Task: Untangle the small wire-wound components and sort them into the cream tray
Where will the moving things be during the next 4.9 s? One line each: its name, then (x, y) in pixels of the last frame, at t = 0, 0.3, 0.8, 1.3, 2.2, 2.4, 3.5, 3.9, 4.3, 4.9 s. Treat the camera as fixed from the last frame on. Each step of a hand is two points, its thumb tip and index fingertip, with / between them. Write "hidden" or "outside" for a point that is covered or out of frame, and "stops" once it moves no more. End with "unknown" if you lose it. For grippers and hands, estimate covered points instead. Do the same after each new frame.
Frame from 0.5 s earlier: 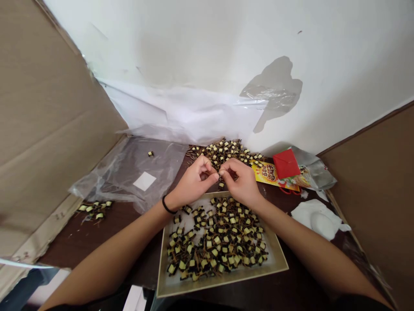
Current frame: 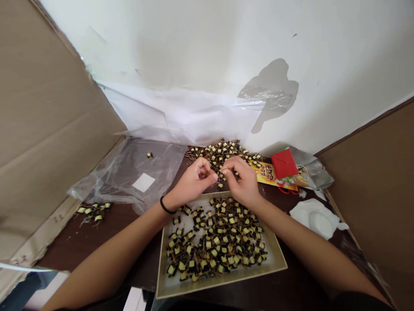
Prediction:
left hand: (222, 176)/(209, 171) (223, 181)/(207, 177) (221, 176)/(206, 173) (223, 182)/(210, 176) (224, 181)/(209, 172) (221, 176)/(208, 169) (221, 178)/(210, 172) (218, 171)/(210, 165) (214, 166)/(211, 170) (214, 171)/(209, 180)
right hand: (225, 168)/(224, 176) (219, 173)/(221, 180) (225, 168)/(225, 176) (218, 173)/(220, 180) (215, 170)/(220, 173) (220, 169)/(219, 168) (217, 178)/(219, 174) (217, 176)/(216, 169) (213, 176)/(212, 172) (214, 175)/(212, 171)

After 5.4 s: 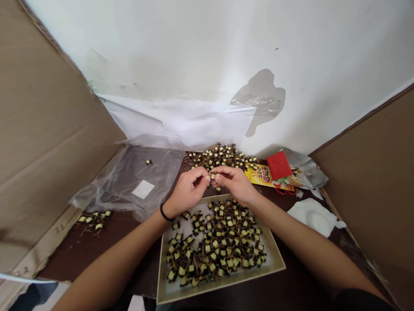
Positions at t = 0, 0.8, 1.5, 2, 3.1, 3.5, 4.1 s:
left hand: (212, 176)/(208, 186) (214, 176)/(208, 169) (212, 175)/(212, 172) (215, 181)/(208, 175) (210, 174)/(202, 169) (212, 174)/(205, 170) (214, 179)/(206, 176)
right hand: (213, 177)/(210, 173) (211, 179)/(208, 173) (213, 176)/(214, 176) (214, 177)/(215, 181) (216, 179)/(209, 183) (216, 173)/(217, 179) (215, 176)/(217, 181)

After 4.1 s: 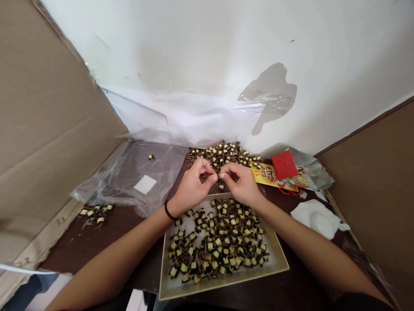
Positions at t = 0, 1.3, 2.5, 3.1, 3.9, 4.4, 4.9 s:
left hand: (219, 176)/(210, 173) (219, 177)/(209, 171) (225, 177)/(215, 168) (227, 179)/(214, 169) (215, 170)/(217, 165) stops

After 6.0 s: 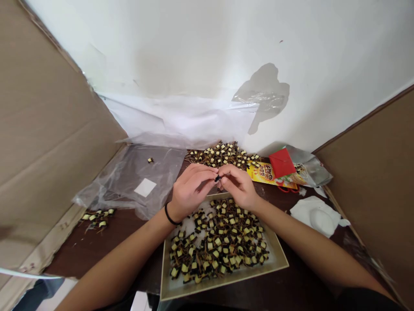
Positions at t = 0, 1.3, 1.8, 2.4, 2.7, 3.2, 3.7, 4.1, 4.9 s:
small yellow and black wire-wound component: (217, 178) (215, 173) (217, 177) (212, 172) stops
left hand: (215, 181)/(218, 178) (219, 173)/(216, 169) (222, 180)/(220, 181) (216, 173)/(211, 169) (218, 174)/(215, 168) (217, 174)/(214, 169) (216, 172)/(213, 168) (214, 172)/(212, 168) (215, 174)/(215, 171)
right hand: (222, 179)/(219, 181) (220, 171)/(219, 176) (218, 172)/(217, 175) (217, 173)/(218, 178) (218, 169)/(218, 175) (217, 168)/(219, 173) (218, 168)/(220, 173) (218, 171)/(218, 176) (217, 175)/(217, 181)

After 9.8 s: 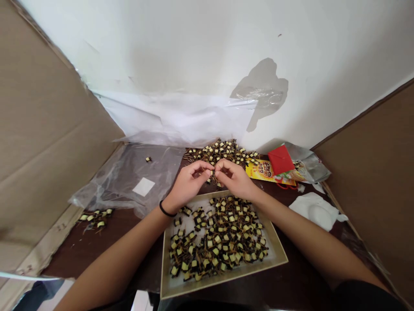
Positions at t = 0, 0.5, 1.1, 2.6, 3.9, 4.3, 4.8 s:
left hand: (213, 171)/(214, 170) (213, 173)/(210, 170) (213, 173)/(210, 170) (214, 178)/(205, 174) (210, 172)/(202, 172) (212, 173)/(204, 172) (213, 176)/(204, 175)

